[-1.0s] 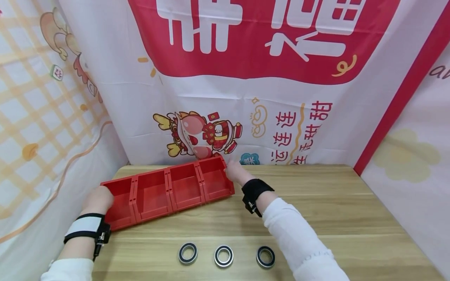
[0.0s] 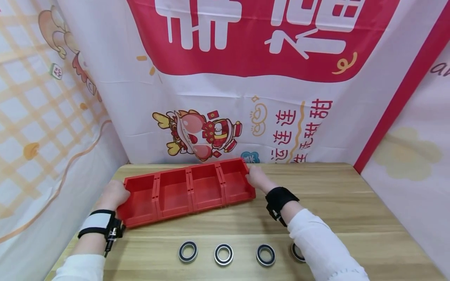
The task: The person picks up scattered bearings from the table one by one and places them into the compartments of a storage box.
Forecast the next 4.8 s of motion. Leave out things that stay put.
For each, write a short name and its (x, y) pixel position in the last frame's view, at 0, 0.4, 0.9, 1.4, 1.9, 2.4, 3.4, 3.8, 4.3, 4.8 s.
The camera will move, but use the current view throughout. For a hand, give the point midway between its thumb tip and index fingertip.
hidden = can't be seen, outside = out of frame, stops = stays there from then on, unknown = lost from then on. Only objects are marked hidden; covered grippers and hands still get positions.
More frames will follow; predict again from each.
red four-compartment storage box: (190, 192) (207, 192) (231, 192) (239, 194) stops
black and silver ring bearing: (300, 251) (300, 251) (300, 251) (300, 251) (300, 251) (300, 251) (298, 249) (298, 242) (293, 191) (286, 186)
left hand: (124, 194) (144, 189) (168, 185) (178, 186) stops
right hand: (243, 176) (262, 181) (284, 185) (296, 191) (299, 187) (287, 225) (287, 257) (288, 246) (281, 194) (278, 185)

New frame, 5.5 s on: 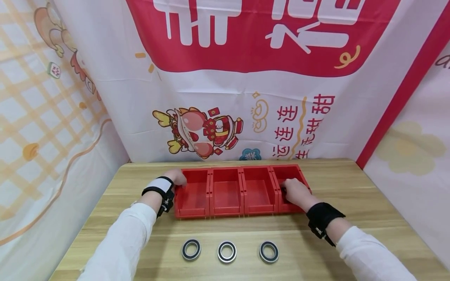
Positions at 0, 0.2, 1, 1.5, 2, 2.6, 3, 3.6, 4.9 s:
black and silver ring bearing: (269, 251) (269, 251) (269, 251) (269, 251) (266, 252) (263, 247) (263, 209) (256, 185) (255, 192)
right hand: (278, 189) (277, 179) (258, 211) (255, 252) (254, 265) (256, 249) (256, 213) (248, 189) (249, 195)

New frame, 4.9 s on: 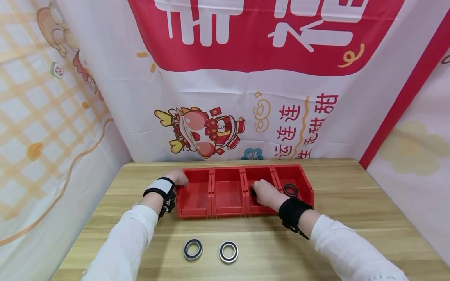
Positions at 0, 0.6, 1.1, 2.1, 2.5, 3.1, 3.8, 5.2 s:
black and silver ring bearing: (229, 251) (229, 251) (229, 251) (225, 250) (225, 248) (223, 233) (225, 187) (225, 194)
right hand: (250, 195) (239, 163) (214, 212) (215, 266) (216, 264) (219, 245) (215, 193) (218, 195)

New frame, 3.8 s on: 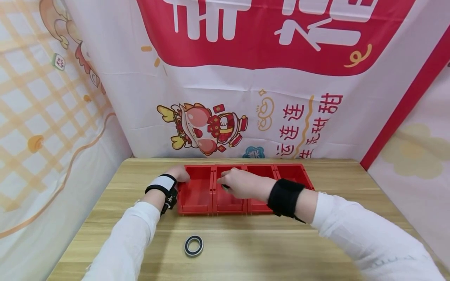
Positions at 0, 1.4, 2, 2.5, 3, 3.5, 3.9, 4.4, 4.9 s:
black and silver ring bearing: (193, 246) (193, 246) (193, 246) (193, 246) (192, 244) (192, 244) (193, 243) (189, 203) (190, 179)
right hand: (217, 190) (219, 193) (189, 187) (177, 245) (185, 257) (187, 253) (192, 251) (187, 209) (185, 183)

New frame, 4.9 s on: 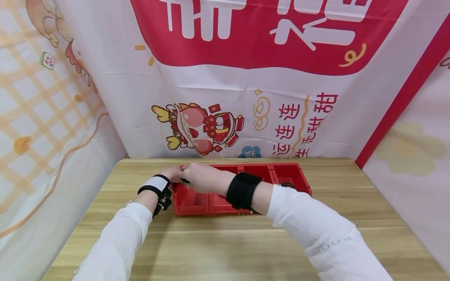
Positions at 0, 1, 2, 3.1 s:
right hand: (180, 184) (186, 188) (185, 192) (258, 172)

